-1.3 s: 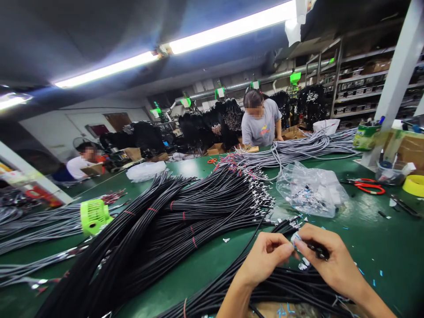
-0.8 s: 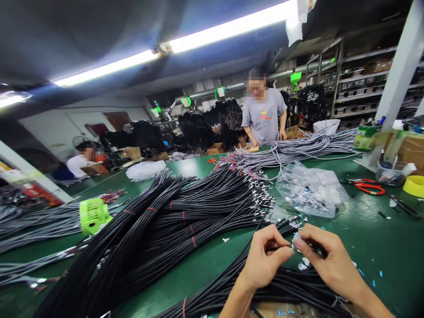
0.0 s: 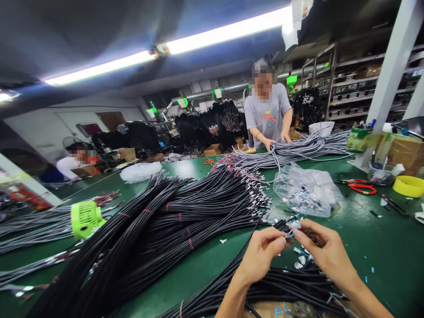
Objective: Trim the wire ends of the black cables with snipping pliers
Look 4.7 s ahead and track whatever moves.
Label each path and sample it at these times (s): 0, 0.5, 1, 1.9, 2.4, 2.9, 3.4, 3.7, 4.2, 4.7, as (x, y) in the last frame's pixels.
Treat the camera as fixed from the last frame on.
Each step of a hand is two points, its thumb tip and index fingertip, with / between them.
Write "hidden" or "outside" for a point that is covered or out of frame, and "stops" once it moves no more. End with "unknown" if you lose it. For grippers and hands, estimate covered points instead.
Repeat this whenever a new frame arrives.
black snipping pliers: (314, 238) (310, 246) (306, 239) (314, 246) (309, 239) (309, 246) stops
black cable with stripped wire ends: (282, 237) (278, 235) (279, 240) (282, 245) (277, 241) (275, 239) (275, 239) (275, 238) stops
left hand: (290, 242)/(293, 248) (281, 230)/(283, 250) (288, 241)/(285, 252) (293, 248)/(281, 254) (279, 242)/(280, 249) (272, 241)/(280, 241) (272, 241)/(280, 239) (271, 241)/(281, 239) (273, 239)/(279, 240) (274, 235)/(279, 240)
right hand: (293, 232)/(290, 231) (291, 237)/(292, 241) (287, 236)/(291, 247) (293, 241)/(292, 248) (289, 232)/(286, 229) (287, 240)/(279, 238) (286, 238)/(285, 251) (285, 237)/(284, 250) (287, 238)/(280, 232) (287, 238)/(279, 230)

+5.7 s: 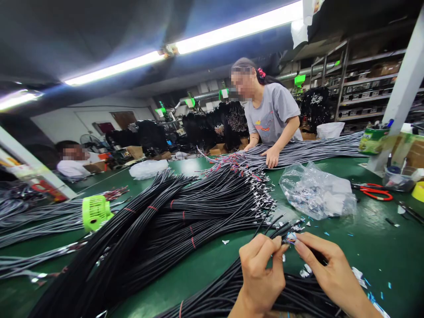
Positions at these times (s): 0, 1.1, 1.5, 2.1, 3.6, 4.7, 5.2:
black snipping pliers: (317, 254) (314, 253) (319, 257) (319, 256) (319, 256) (312, 237) (350, 230)
left hand: (278, 244)/(285, 251) (279, 232)/(283, 248) (278, 239)/(279, 247) (278, 245)/(285, 253) (280, 232)/(279, 261) (290, 241)/(293, 249) (295, 241)/(294, 264)
right hand: (295, 243)/(284, 237) (296, 246)/(289, 238) (297, 247)/(290, 240) (296, 246)/(286, 239) (297, 246)/(291, 242) (298, 236)/(297, 243) (322, 224)/(324, 226)

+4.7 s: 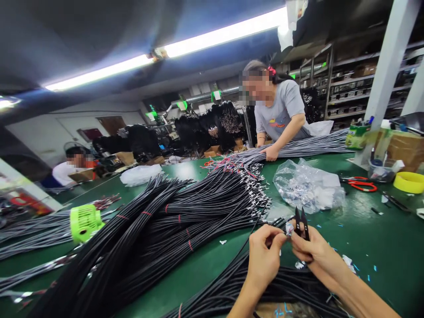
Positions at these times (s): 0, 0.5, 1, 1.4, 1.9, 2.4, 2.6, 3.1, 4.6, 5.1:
black snipping pliers: (302, 228) (336, 219) (305, 241) (304, 253) (306, 246) (301, 233) (321, 217) (308, 228) (312, 235) (311, 238)
black cable with stripped wire ends: (280, 234) (276, 238) (280, 237) (278, 237) (277, 240) (278, 237) (277, 242) (279, 241) stops
left hand: (283, 234)/(286, 241) (287, 233)/(287, 255) (283, 230)/(282, 256) (282, 233)/(285, 250) (281, 237)/(285, 253) (282, 234)/(286, 248) (285, 236)/(288, 252) (286, 237)/(287, 246) stops
right hand: (289, 228)/(290, 235) (311, 216)/(313, 217) (303, 235)/(292, 234) (308, 245)/(291, 238) (303, 248)/(296, 250) (288, 236)/(290, 240) (312, 218)/(312, 217) (287, 228)/(293, 232) (295, 228)/(298, 240) (295, 234)/(294, 240)

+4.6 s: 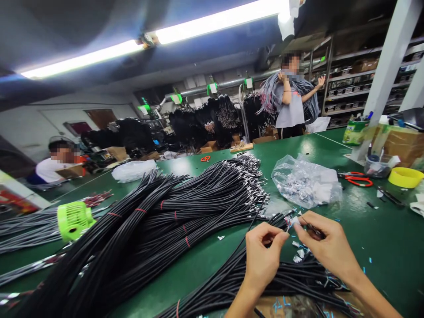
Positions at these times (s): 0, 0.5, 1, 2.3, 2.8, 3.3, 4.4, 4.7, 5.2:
black snipping pliers: (313, 231) (312, 234) (313, 234) (306, 234) (311, 242) (313, 235) (304, 259) (311, 237) (315, 239)
right hand: (296, 224)/(299, 236) (296, 230)/(295, 236) (298, 230)/(297, 236) (287, 231)/(290, 240) (300, 243)/(297, 245) (295, 230)/(295, 216) (307, 247)/(285, 237) (293, 231)/(293, 211) (296, 234)/(292, 221)

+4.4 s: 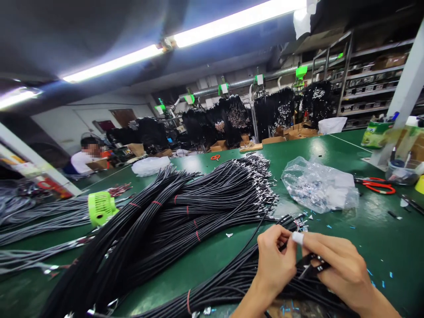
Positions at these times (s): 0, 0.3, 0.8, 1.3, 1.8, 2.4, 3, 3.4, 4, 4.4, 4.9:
black snipping pliers: (316, 263) (324, 242) (328, 244) (333, 242) (330, 245) (332, 243) (334, 239) (330, 237) (330, 240) (330, 241) (332, 246)
left hand: (293, 237)/(295, 246) (292, 236)/(292, 245) (294, 238)/(295, 245) (294, 236)/(293, 246) (297, 238)/(296, 251) (298, 238)/(291, 254) (295, 234)/(294, 259) (294, 231)/(297, 251) (294, 233)/(300, 245) (300, 239)/(302, 244) (292, 233)/(292, 240)
right hand: (319, 251)/(296, 240) (304, 234)/(305, 213) (307, 238)/(303, 224) (315, 235)/(308, 220) (308, 239)/(300, 227) (310, 234)/(302, 221) (311, 231)/(308, 215) (303, 232)/(301, 214) (309, 231)/(303, 215) (312, 237)/(306, 219) (317, 236)/(309, 219)

